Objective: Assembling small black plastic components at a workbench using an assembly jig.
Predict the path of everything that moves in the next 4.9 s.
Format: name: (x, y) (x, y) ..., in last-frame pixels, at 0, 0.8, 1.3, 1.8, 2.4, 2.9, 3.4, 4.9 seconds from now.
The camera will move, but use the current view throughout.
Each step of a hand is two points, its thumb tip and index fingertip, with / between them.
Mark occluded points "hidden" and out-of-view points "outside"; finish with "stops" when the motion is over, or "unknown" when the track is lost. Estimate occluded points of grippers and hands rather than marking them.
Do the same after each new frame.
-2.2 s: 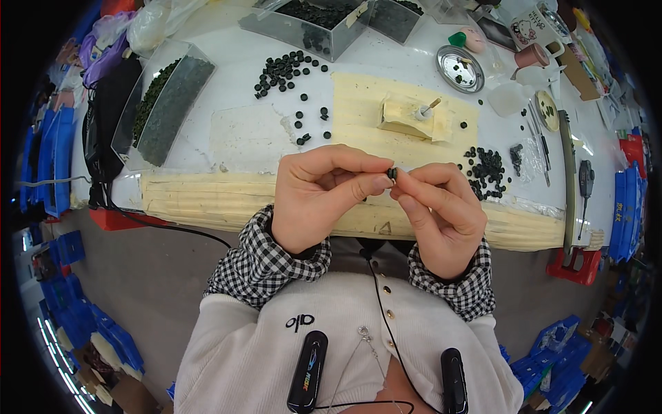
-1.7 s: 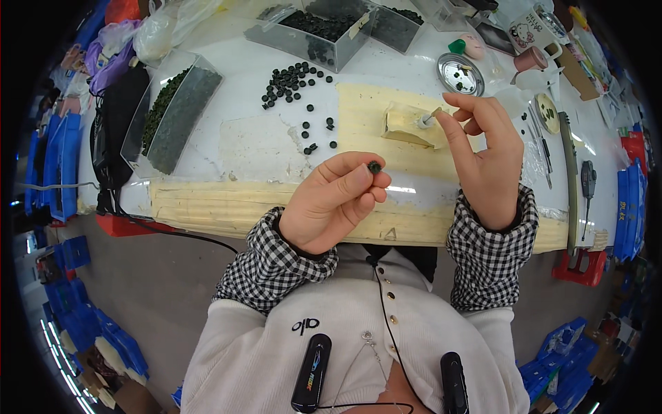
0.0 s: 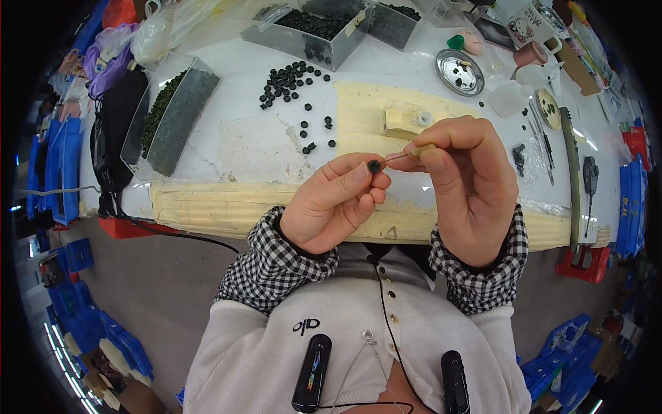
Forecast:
small black round plastic component: (373, 166) (372, 162) (371, 159) (377, 162) (379, 165) (332, 159) hidden (319, 166)
thin wooden-handled glue applicator: (408, 154) (435, 114) stops
right hand: (422, 150)/(424, 138) (449, 115)/(457, 109) (443, 120)/(448, 109) (399, 187)/(391, 161) (396, 193)/(387, 163) (426, 176)/(425, 149) (433, 178)/(430, 159) unknown

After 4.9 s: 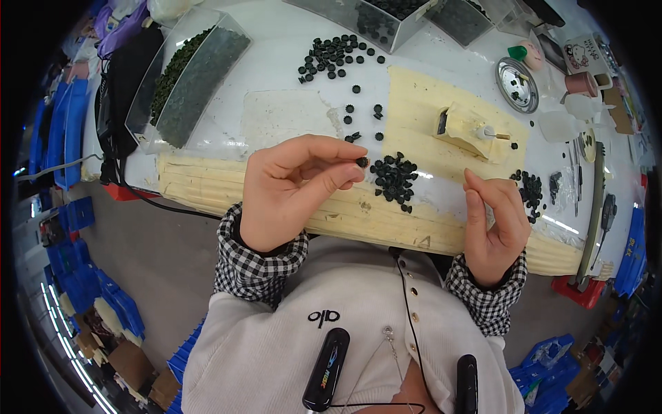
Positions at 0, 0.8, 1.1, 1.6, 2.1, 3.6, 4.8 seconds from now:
small black round plastic component: (362, 162) (344, 162) (345, 163) (338, 163) (359, 159) (334, 86) (355, 101)
left hand: (348, 170)/(353, 151) (331, 168)/(337, 146) (330, 170)/(336, 147) (326, 166)/(345, 132) (349, 167)/(361, 140) (311, 91)/(336, 74) (320, 103)/(358, 82)

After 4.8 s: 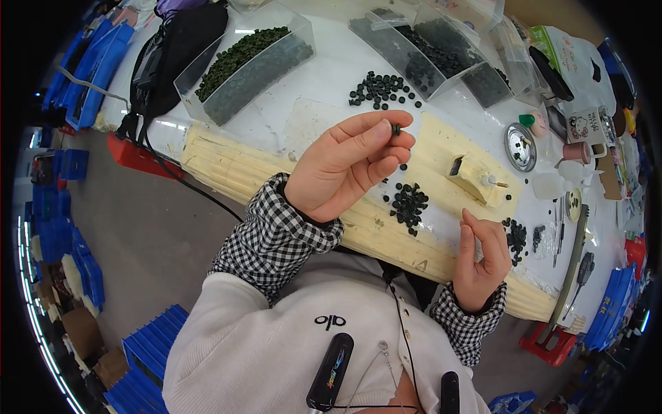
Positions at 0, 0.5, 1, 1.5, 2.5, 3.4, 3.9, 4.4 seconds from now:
small black round plastic component: (396, 129) (404, 141) (407, 147) (403, 146) (412, 153) (419, 164) stops
left hand: (370, 122)/(402, 115) (377, 132)/(411, 124) (383, 150)/(403, 124) (389, 155)/(399, 134) (404, 165)/(399, 104) (408, 174)/(402, 100) stops

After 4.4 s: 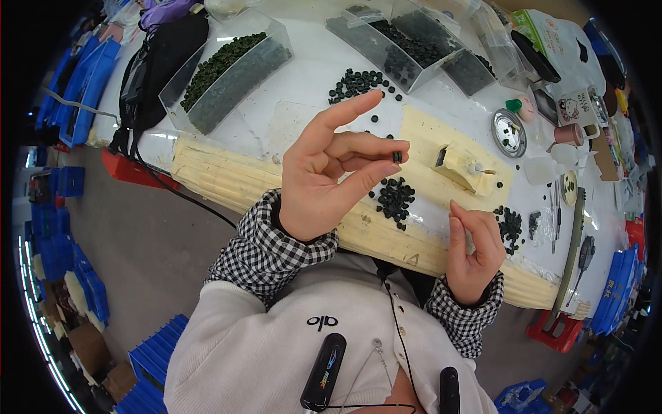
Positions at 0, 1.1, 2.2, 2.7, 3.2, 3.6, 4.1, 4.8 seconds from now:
small black round plastic component: (397, 157) (394, 154) (394, 154) (393, 152) (380, 149) stops
left hand: (385, 168)/(372, 93) (387, 165)/(374, 97) (386, 160)/(378, 102) (385, 161)/(377, 103) (382, 165)/(384, 138) (383, 165)/(375, 139) (383, 161)/(367, 107) (386, 161)/(367, 102)

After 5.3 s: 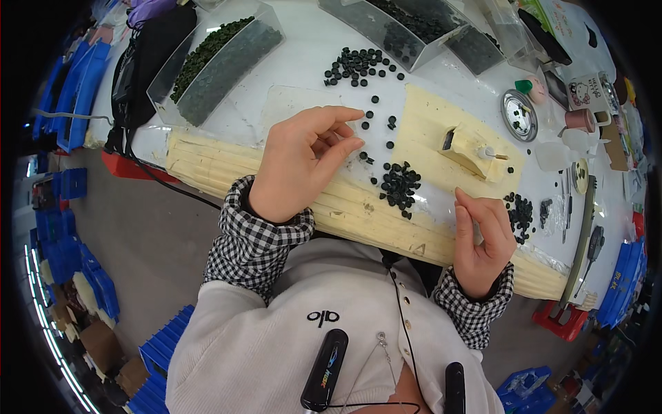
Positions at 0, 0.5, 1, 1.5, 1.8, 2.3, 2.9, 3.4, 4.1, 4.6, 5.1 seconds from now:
handful of loose black plastic components: (376, 130) (375, 121) (374, 85) (360, 91) stops
small black round plastic component: (373, 180) (373, 180) (373, 180) (376, 184) (377, 176) (378, 173) (415, 170) (452, 197) (460, 194) (455, 185) (458, 182)
small black plastic cap: hidden hidden hidden hidden hidden (495, 211) (499, 202) (456, 198) (461, 192) (455, 186) (459, 182)
left hand: (355, 148)/(361, 126) (355, 131)/(368, 119) (366, 105)/(380, 93) (364, 192)/(374, 176) (355, 179)/(370, 168) (365, 179)/(373, 162) (403, 171)/(418, 158) (438, 191)/(450, 186) (447, 189)/(456, 188) (440, 179)/(451, 180) (443, 176)/(452, 178)
right hand: (460, 209)/(463, 193) (456, 213)/(459, 195) (452, 216)/(456, 198) (452, 216)/(456, 198) (510, 225)/(517, 213) (499, 219)/(506, 215) (500, 211)/(506, 209) (454, 206)/(464, 196) (461, 204)/(464, 192) (451, 210)/(462, 187) (456, 211)/(458, 185)

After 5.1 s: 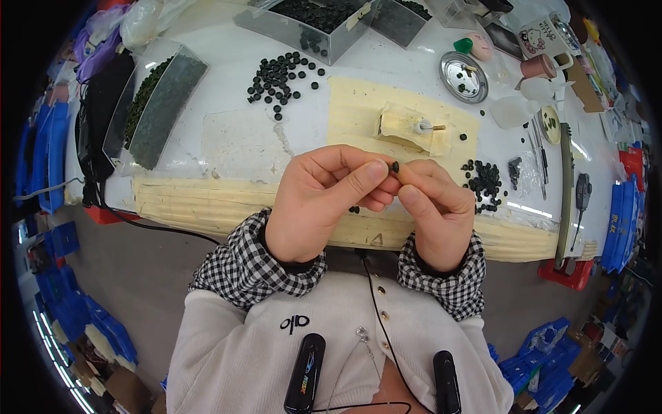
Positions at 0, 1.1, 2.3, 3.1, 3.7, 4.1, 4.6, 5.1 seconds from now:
left hand: (374, 165)/(388, 164) (378, 183)/(387, 155) (368, 180)/(378, 165) (369, 178)/(377, 163) (365, 179)/(376, 165) (366, 181)/(378, 168) (369, 182)/(378, 167) (365, 181)/(374, 164)

